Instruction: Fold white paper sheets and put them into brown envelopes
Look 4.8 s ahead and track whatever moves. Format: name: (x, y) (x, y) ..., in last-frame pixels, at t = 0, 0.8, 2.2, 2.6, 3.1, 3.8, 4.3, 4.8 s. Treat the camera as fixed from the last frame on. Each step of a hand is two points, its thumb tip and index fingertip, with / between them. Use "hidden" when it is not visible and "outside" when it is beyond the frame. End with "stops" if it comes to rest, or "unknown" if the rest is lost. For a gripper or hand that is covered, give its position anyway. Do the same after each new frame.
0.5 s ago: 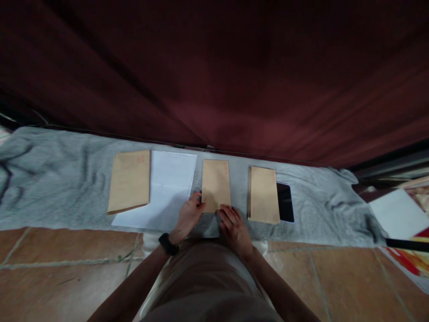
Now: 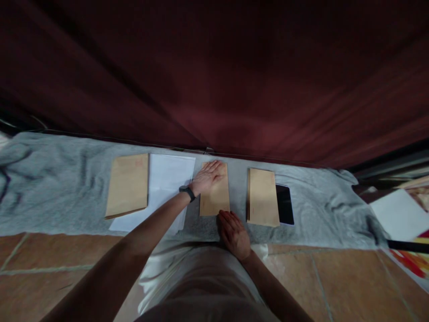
left hand: (222, 177)/(223, 166) (225, 189)/(230, 179) (222, 229)/(231, 215) (221, 232)/(227, 222) (217, 243)/(223, 221) (211, 237)/(213, 216) (209, 235)/(210, 214) (208, 227)/(207, 207)
right hand: (224, 229)/(217, 215) (225, 229)/(217, 216) (227, 229)/(220, 224) (222, 221)/(216, 207) (221, 226)/(220, 209) (214, 229)/(217, 209) (218, 226)/(225, 208) (223, 224)/(225, 208)

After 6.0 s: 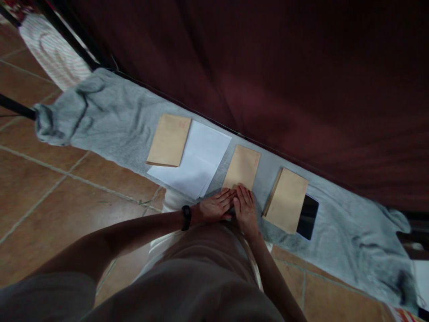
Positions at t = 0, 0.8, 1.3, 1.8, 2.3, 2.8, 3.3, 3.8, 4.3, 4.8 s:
left hand: (231, 218)/(236, 202) (231, 216)/(240, 201) (231, 215)/(241, 201) (227, 211)/(234, 201) (241, 186)/(249, 176) (252, 174)/(258, 165) (238, 198)/(249, 194) (225, 204)/(237, 195) (227, 195)/(236, 186) (227, 193)/(237, 184)
right hand: (236, 200)/(236, 186) (239, 158)/(240, 149) (232, 171)/(231, 160) (230, 195)/(230, 181) (226, 217)/(231, 200) (226, 216)/(231, 200) (232, 214)/(230, 204) (240, 209)/(244, 195) (242, 207)/(248, 193) (249, 201)/(252, 189)

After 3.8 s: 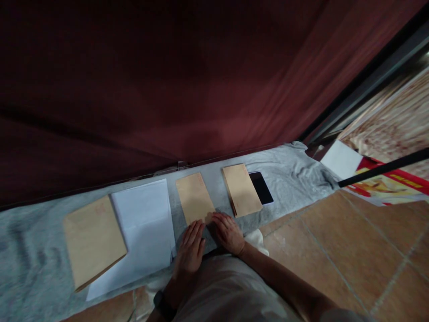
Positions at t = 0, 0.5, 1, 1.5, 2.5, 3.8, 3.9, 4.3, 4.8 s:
brown envelope: (195, 198) (195, 199) (196, 195) (184, 190) (198, 198) (198, 201) stops
left hand: (202, 240)/(204, 224) (198, 231)/(199, 216) (196, 229)/(200, 213) (183, 214)/(186, 217) (207, 241)/(206, 220) (197, 199)/(194, 185) (199, 203)/(196, 189) (207, 230)/(209, 212) (206, 193)/(204, 180)
right hand: (216, 231)/(210, 218) (217, 228)/(212, 213) (216, 219)/(211, 208) (207, 213)/(201, 208) (222, 221)/(219, 213) (213, 238)/(209, 219) stops

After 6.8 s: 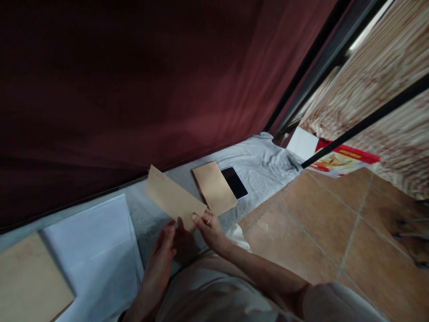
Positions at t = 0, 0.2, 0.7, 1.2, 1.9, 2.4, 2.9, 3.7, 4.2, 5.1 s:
brown envelope: (174, 199) (176, 205) (176, 212) (184, 203) (207, 186) (210, 186) (213, 188) (208, 192) (201, 194) (205, 192)
stack of brown envelopes: (214, 188) (214, 188) (213, 188) (211, 186) (214, 186) (212, 187) (214, 190) (207, 194) stops
left hand: (176, 226)/(178, 222) (183, 230)/(181, 231) (180, 232)/(176, 230) (188, 223)/(185, 222) (206, 206)/(205, 201) (209, 206)/(210, 201) (209, 206)/(206, 203) (207, 211)/(204, 208) unknown
right hand: (191, 215)/(182, 216) (193, 220)/(186, 219) (226, 194)/(225, 188) (223, 197)/(223, 188) (225, 199)/(224, 188) (224, 199)/(223, 191) (238, 211)/(234, 204) (230, 209)/(227, 212) (217, 199)/(218, 188) (213, 193)/(216, 181)

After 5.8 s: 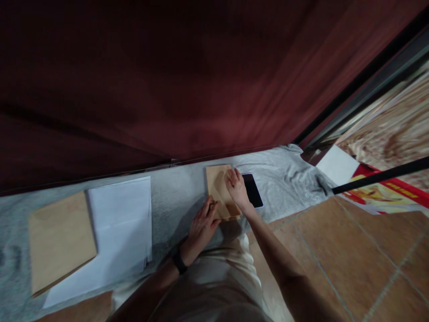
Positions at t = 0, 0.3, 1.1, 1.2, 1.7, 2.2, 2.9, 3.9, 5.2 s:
left hand: (216, 220)/(219, 204) (214, 220)/(218, 205) (212, 216)/(209, 211) (213, 216)/(210, 214) (214, 214)/(211, 216) (214, 214)/(210, 213) (213, 214)/(212, 216) (211, 213)/(211, 208) (213, 214)/(217, 204)
right hand: (227, 178)/(228, 170) (218, 165)/(218, 167) (235, 196)/(233, 188) (239, 208)/(237, 201) (237, 209)/(236, 208) (237, 212)/(237, 213) (239, 214)/(237, 214) (240, 211)/(240, 206) (219, 199)/(217, 191)

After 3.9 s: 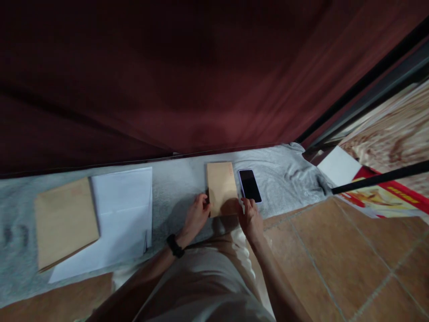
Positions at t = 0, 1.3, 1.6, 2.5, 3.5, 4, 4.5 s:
white paper sheet: (120, 216) (120, 216) (120, 216) (120, 216) (120, 216) (161, 208) (178, 203)
left hand: (210, 205)/(210, 200) (212, 207)/(215, 197) (213, 205)/(217, 198) (161, 221)/(161, 208) (118, 259)/(121, 236) (161, 240)/(175, 220) (178, 232)/(191, 216)
right hand: (238, 205)/(238, 200) (218, 193)/(217, 184) (219, 195)/(217, 188) (176, 205)/(178, 198) (132, 223)/(133, 217) (172, 207)/(174, 210) (247, 193)/(255, 183)

